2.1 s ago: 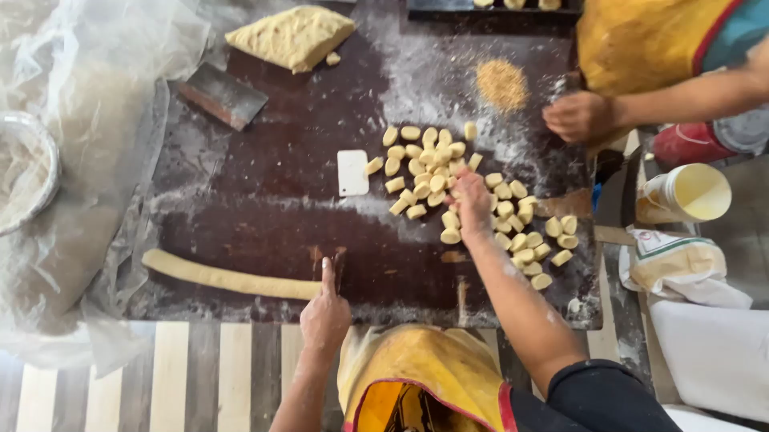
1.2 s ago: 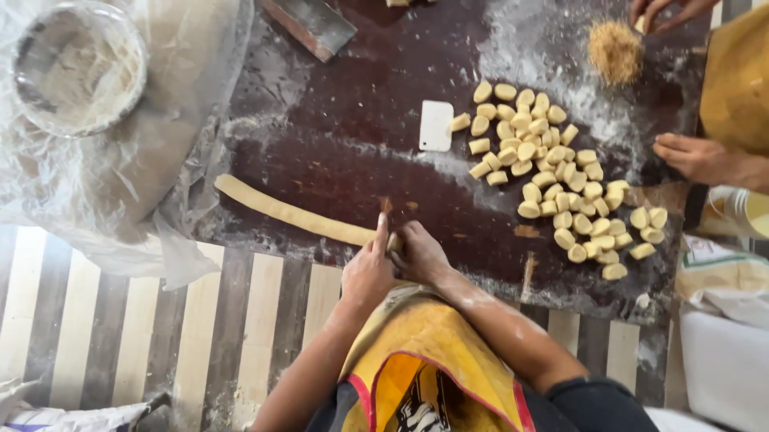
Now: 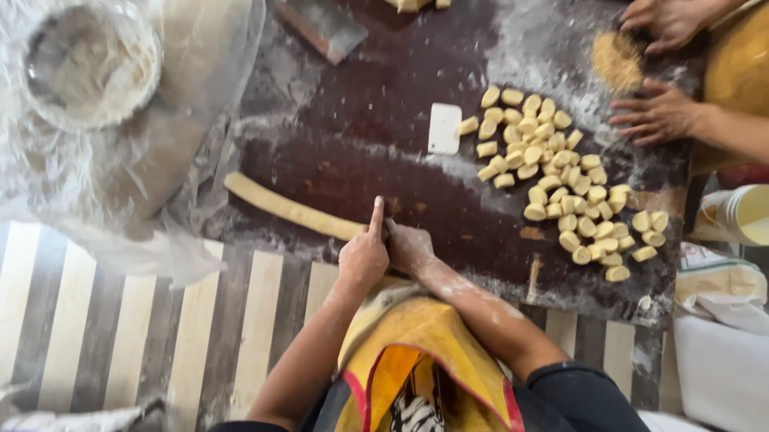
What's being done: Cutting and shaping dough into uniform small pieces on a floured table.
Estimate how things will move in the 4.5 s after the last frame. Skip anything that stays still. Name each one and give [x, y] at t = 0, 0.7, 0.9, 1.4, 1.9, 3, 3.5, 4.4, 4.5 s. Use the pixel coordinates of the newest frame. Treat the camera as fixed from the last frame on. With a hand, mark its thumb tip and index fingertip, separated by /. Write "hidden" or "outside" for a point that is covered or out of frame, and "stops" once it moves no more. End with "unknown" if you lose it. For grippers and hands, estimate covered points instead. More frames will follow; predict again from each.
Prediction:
black bench scraper: [384, 222] [383, 218] [383, 227] [366, 226] [344, 225] [355, 202] [355, 211] [331, 219] [334, 224]
left hand: [376, 243]/[375, 198] [379, 243]/[372, 199] [377, 248]/[370, 207] [354, 256]/[356, 206] [340, 258]/[336, 208] [355, 220]/[346, 178] [347, 239]/[348, 193] [325, 244]/[319, 199] [324, 253]/[325, 203]
right hand: [384, 242]/[387, 225] [535, 133]/[527, 124] [440, 198]/[434, 193] [368, 237]/[370, 216] [378, 233]/[377, 223] [358, 235]/[369, 218] [566, 114]/[543, 110] [341, 239]/[344, 210] [341, 237]/[343, 214]

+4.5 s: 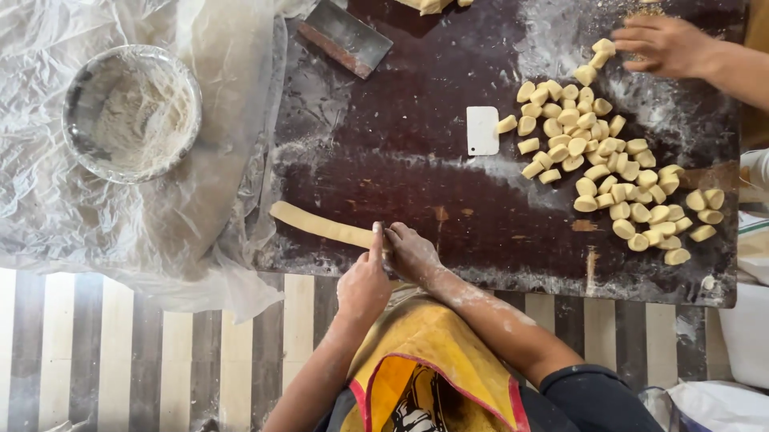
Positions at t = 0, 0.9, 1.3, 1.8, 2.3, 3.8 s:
black bench scraper: [383, 244] [381, 221] [367, 238] [377, 225] [372, 223] [359, 227]
left hand: [376, 273]/[373, 224] [382, 237]/[370, 198] [365, 272]/[359, 219] [371, 251]/[367, 204] [370, 249]/[363, 206] [353, 249]/[350, 204]
right hand: [385, 254]/[384, 231] [382, 250]/[387, 227] [381, 247]/[386, 237] [429, 220]/[421, 225] [579, 113]/[588, 96] [365, 248]/[368, 225]

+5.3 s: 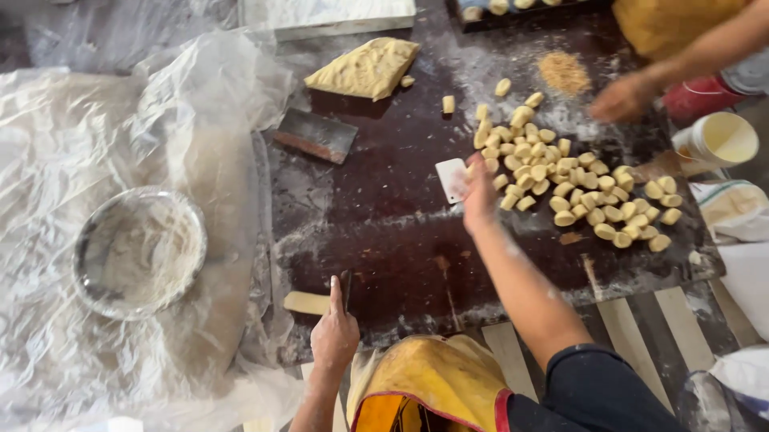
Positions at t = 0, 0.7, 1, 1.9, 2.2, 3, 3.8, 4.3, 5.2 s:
long thin dough rope: [308, 304] [315, 305] [356, 297] stops
black bench scraper: [345, 292] [291, 348] [322, 330] [388, 296] [383, 298] [376, 292] [371, 284] [353, 302] [334, 304]
left hand: [347, 317]/[329, 278] [293, 368]/[260, 346] [322, 354]/[299, 318] [389, 322]/[369, 281] [385, 328]/[369, 283] [378, 319]/[359, 279] [374, 309]/[360, 269] [359, 323]/[331, 289] [343, 330]/[313, 294]
right hand: [477, 157]/[468, 155] [340, 314]/[337, 294] [404, 314]/[401, 287] [408, 300]/[404, 282] [389, 306]/[383, 280] [383, 310]/[376, 284] [540, 106]/[535, 94] [399, 289]/[394, 265] [375, 293]/[369, 280]

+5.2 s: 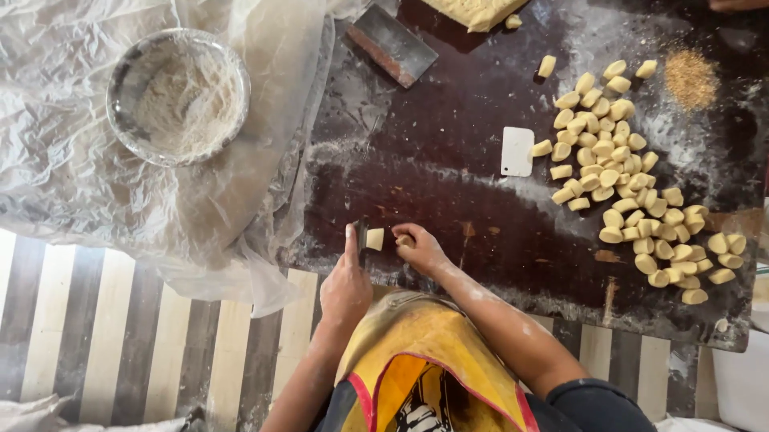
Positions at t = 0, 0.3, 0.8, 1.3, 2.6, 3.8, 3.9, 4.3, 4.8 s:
black bench scraper: [362, 244] [375, 239] [349, 260] [352, 242] [361, 169] hidden hidden [357, 170] [357, 170]
large lump of yellow dough: [476, 11] [476, 11] [476, 11] [476, 11] [476, 11] outside outside [526, 59] [477, 202]
left hand: [361, 271]/[345, 227] [370, 268]/[363, 219] [347, 271]/[320, 233] [348, 248]/[320, 207] [351, 158]/[338, 136] outside outside [470, 131]/[478, 98] [458, 187]/[450, 169]
right hand: [397, 247]/[394, 232] [379, 251]/[376, 222] [449, 245]/[434, 240] [652, 185]/[642, 171] [524, 32]/[538, 13] outside outside [489, 146]/[504, 104] [482, 198]/[496, 178]

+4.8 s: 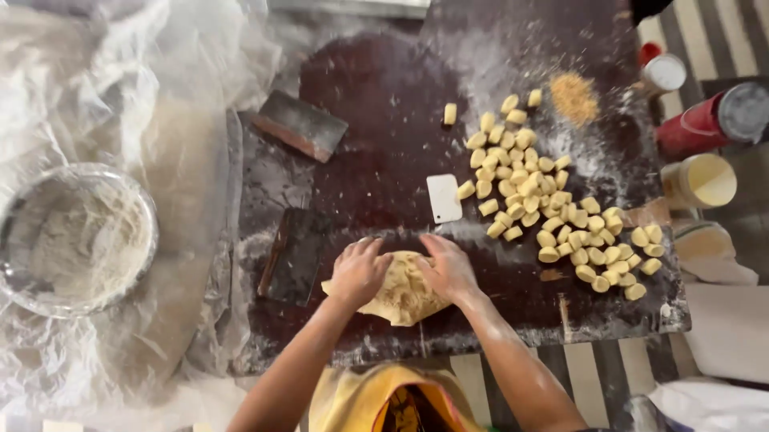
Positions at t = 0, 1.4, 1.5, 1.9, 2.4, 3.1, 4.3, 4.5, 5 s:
large lump of yellow dough: [401, 288] [398, 286] [401, 295] [405, 284] [400, 283] [401, 295] [402, 309] [403, 280] [401, 293]
left hand: [389, 257]/[378, 238] [363, 285]/[347, 266] [384, 297]/[369, 271] [376, 296]/[378, 275] [417, 290]/[404, 256] [399, 262]/[391, 256] [403, 337]/[400, 312] [405, 274]/[399, 249] [386, 348]/[392, 326]
right hand: [417, 258]/[425, 233] [433, 294]/[455, 272] [419, 301]/[437, 270] [443, 284]/[453, 260] [401, 289]/[409, 254] [409, 261]/[408, 248] [407, 333]/[408, 315] [410, 274]/[411, 254] [416, 352]/[413, 329]

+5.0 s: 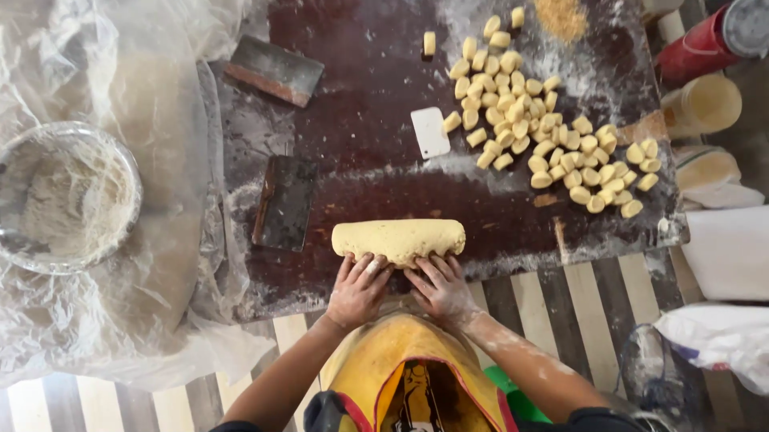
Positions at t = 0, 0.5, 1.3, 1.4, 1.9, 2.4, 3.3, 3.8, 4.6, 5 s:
large lump of yellow dough: [399, 240] [398, 248] [405, 260] [406, 255] [389, 190] [387, 173] [387, 173] [387, 173] [387, 173] [374, 190]
left hand: [385, 289]/[389, 267] [400, 266]/[394, 243] [399, 308]/[407, 284] [409, 299]/[412, 271] [371, 156]/[352, 136] [325, 307]/[316, 298] [268, 248]/[269, 240] [284, 256]/[289, 248] [261, 279]/[261, 272] [305, 186]/[306, 173]
right hand: [415, 291]/[410, 270] [403, 263]/[402, 242] [415, 306]/[416, 284] [411, 302]/[413, 276] [399, 177]/[409, 141] [418, 242]/[415, 220] [79, 155]/[63, 154] [477, 243]/[476, 228] [631, 287]/[618, 290] [417, 200]/[417, 185]

